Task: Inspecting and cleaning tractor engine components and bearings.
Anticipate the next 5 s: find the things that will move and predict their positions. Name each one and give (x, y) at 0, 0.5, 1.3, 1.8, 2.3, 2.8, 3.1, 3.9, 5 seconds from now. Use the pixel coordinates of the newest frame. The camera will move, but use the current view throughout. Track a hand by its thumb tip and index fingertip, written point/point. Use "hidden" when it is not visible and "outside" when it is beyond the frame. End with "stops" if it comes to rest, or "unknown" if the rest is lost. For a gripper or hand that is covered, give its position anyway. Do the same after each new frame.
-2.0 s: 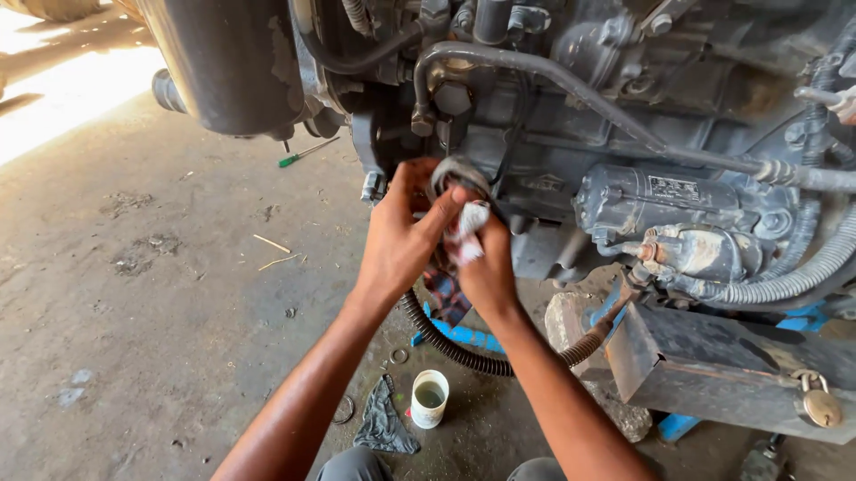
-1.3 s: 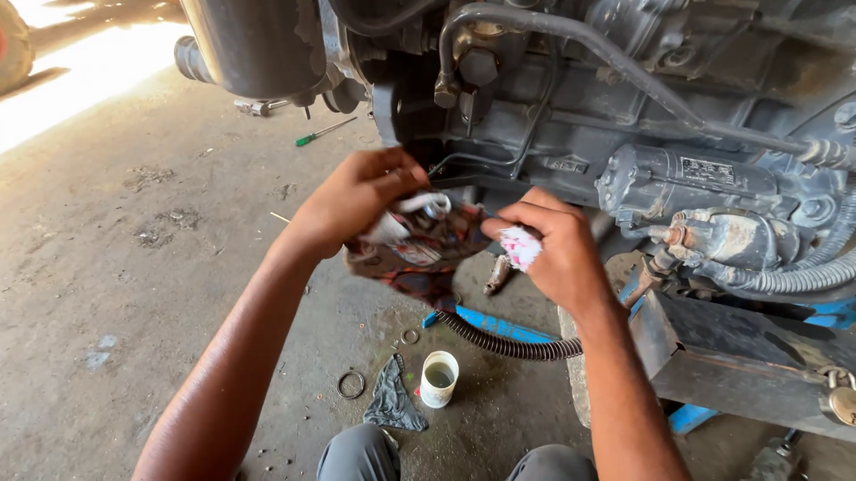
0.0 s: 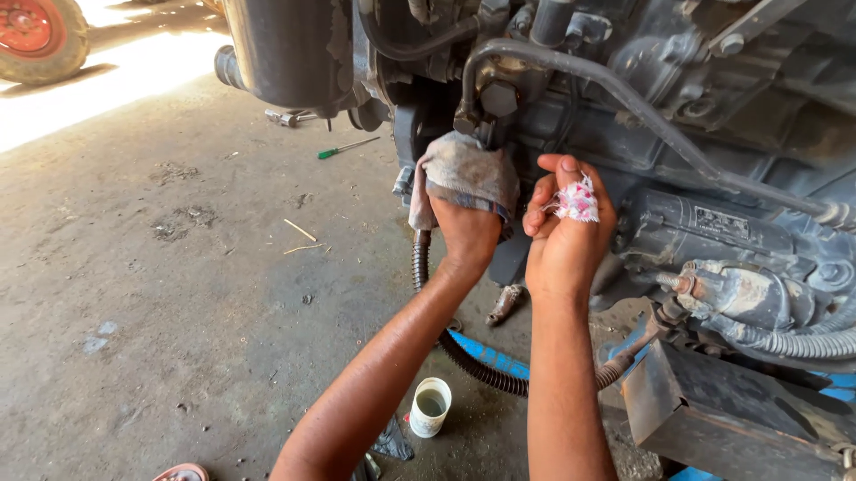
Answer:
dirty patterned cloth rag: (465, 174) (468, 189) (466, 162) (466, 169) (483, 158) (498, 162) (502, 164) (460, 180) (456, 172)
left hand: (498, 174)/(477, 158) (458, 157)/(479, 159) (479, 158)/(491, 173) (479, 169)/(483, 148) (502, 153)/(504, 138) (496, 142)/(501, 138) (516, 148)/(520, 132) (480, 194)/(480, 179) (508, 178)/(508, 170)
right hand: (572, 162)/(550, 166) (568, 164)/(544, 170) (569, 153)/(547, 159) (552, 156)/(533, 159) (549, 167)/(540, 162) (547, 162)/(538, 162) (547, 169)/(539, 162) (556, 159)/(536, 162) (510, 178)/(519, 150)

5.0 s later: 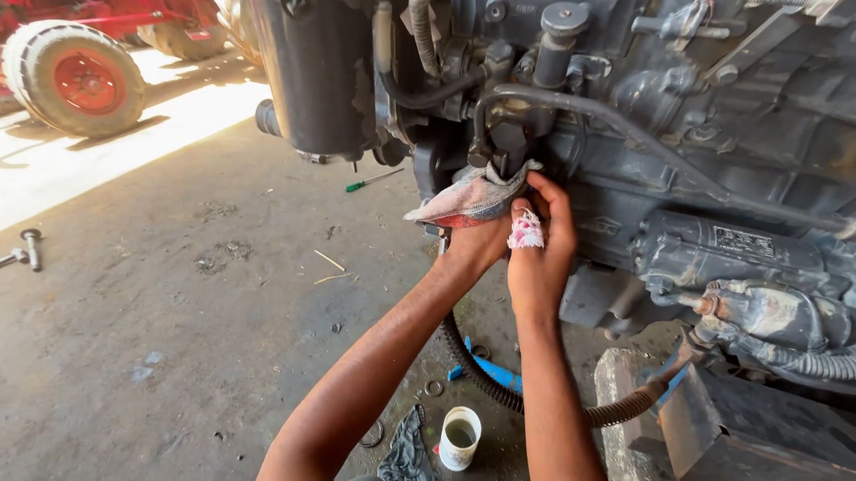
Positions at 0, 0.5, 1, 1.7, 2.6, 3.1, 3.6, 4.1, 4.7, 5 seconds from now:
dirty patterned cloth rag: (471, 198) (475, 207) (483, 194) (470, 197) (449, 254) (501, 289) (517, 258) (487, 233) (494, 238) (490, 239)
left hand: (520, 201)/(520, 194) (501, 206)/(500, 189) (484, 204)/(498, 193) (499, 189)/(502, 168) (426, 188)/(481, 192) (448, 253)/(465, 228) (444, 221)/(459, 212) (482, 162)/(483, 171) (490, 168)/(494, 177) (490, 163)/(492, 172)
right hand: (519, 202)/(527, 176) (548, 210)/(541, 191) (535, 193)/(529, 188) (528, 209)/(520, 192) (486, 244)/(478, 243) (472, 294)/(458, 278) (504, 333)/(488, 315) (503, 332)/(486, 313) (499, 331)/(482, 313) (494, 331)/(474, 314)

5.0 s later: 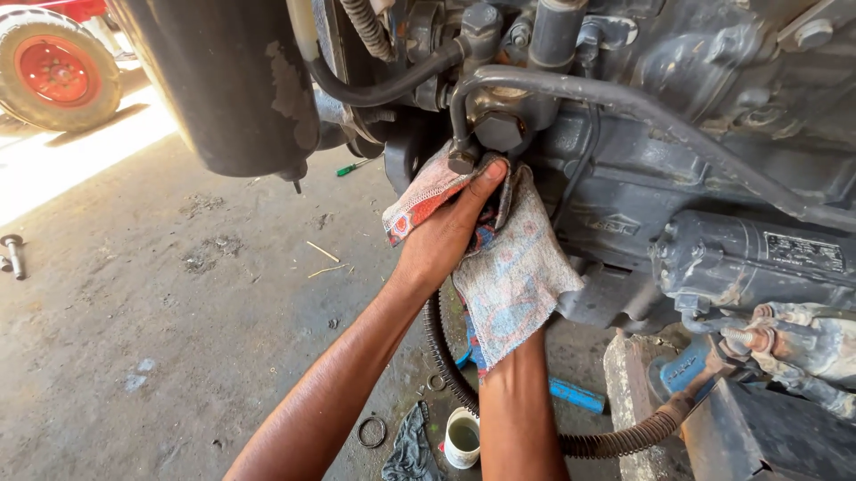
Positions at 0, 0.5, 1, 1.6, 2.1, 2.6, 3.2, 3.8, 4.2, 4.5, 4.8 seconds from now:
dirty patterned cloth rag: (498, 254) (507, 259) (714, 413) outside outside outside outside outside outside outside outside
left hand: (496, 171)/(499, 178) (503, 177)/(504, 178) (651, 342)/(656, 341) outside outside outside outside outside outside outside outside
right hand: (505, 353)/(482, 330) (417, 282)/(398, 256) outside/(726, 403) outside outside outside outside outside outside outside outside

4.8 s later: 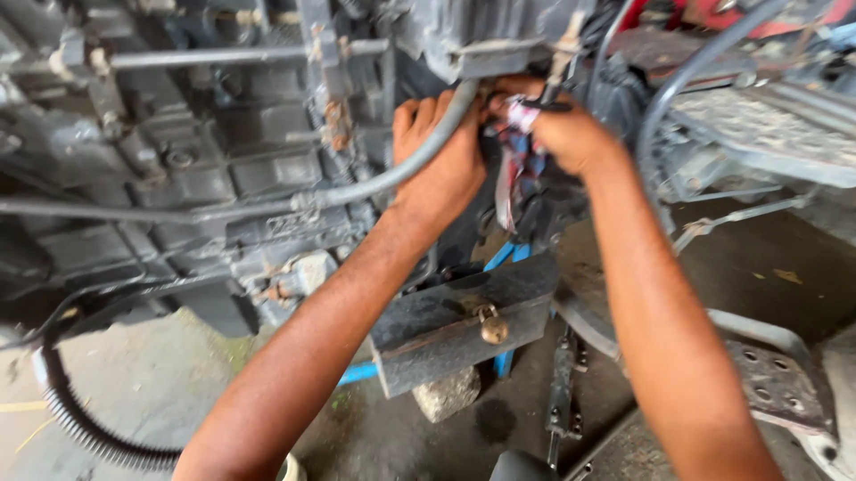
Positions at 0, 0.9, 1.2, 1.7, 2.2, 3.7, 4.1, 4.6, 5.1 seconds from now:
dirty patterned cloth rag: (516, 163) (503, 162) (505, 168) (488, 155) (509, 163) (484, 148) (513, 168) (511, 189) (510, 210)
left hand: (471, 124)/(472, 89) (461, 131)/(467, 79) (466, 128)/(468, 79) (463, 130)/(466, 78) (464, 131)/(468, 78) (463, 129)/(465, 84) (463, 130)/(466, 84) (465, 141)/(464, 122) (480, 152)/(475, 121)
right hand: (502, 101)/(497, 85) (473, 115)/(469, 108) (502, 97)/(501, 94) (486, 104)/(501, 96) (480, 115)/(483, 112) (488, 106)/(490, 95) (485, 123)/(488, 124) (482, 125)/(490, 123) (510, 162)/(513, 147)

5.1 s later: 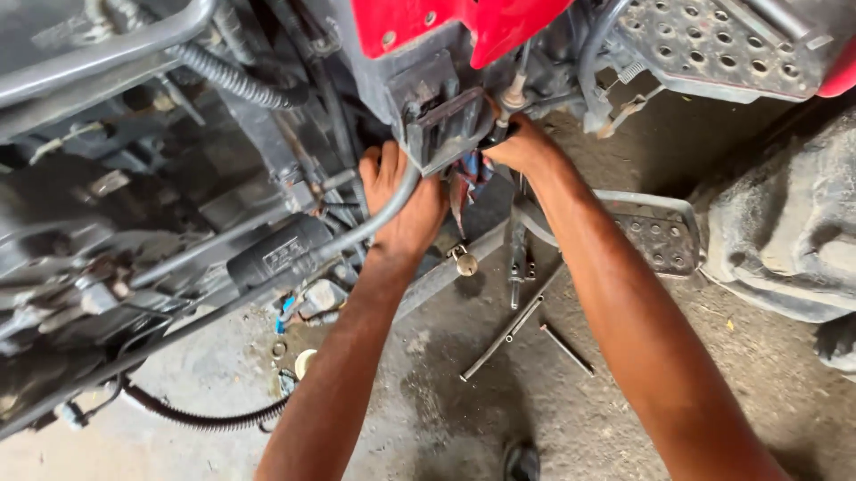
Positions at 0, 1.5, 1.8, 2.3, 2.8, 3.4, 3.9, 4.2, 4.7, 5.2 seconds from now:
dirty patterned cloth rag: (467, 176) hidden (473, 248) hidden hidden hidden hidden hidden hidden hidden
left hand: (439, 171)/(430, 146) (430, 160)/(418, 134) (452, 237)/(443, 186) outside/(519, 409) unknown
right hand: (461, 129)/(461, 108) (436, 114)/(447, 107) (482, 180)/(480, 194) (571, 338)/(475, 297) unknown

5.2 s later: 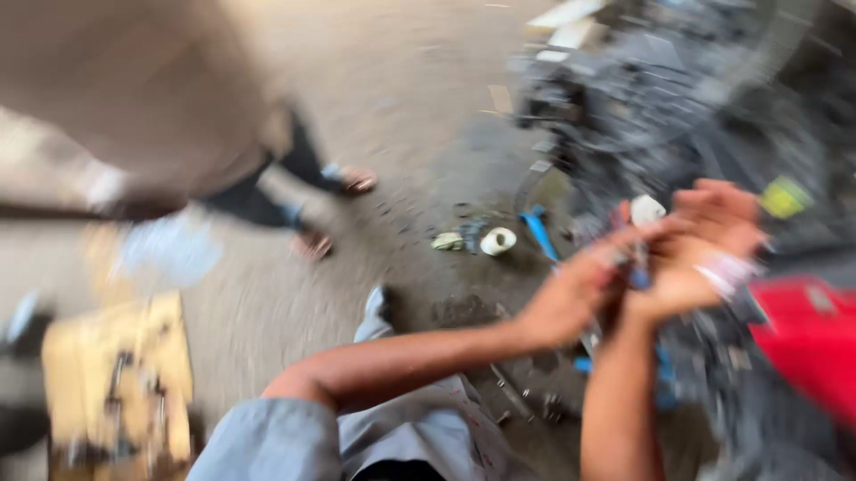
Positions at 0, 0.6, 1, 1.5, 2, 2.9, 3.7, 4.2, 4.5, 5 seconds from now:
dirty patterned cloth rag: (637, 238) (186, 399) outside outside outside outside outside outside outside outside
left hand: (622, 268)/(643, 230) (267, 394)/(263, 375) outside outside outside outside outside outside outside outside
right hand: (763, 243)/(736, 196) (170, 455)/(138, 354) outside outside outside outside outside outside outside outside

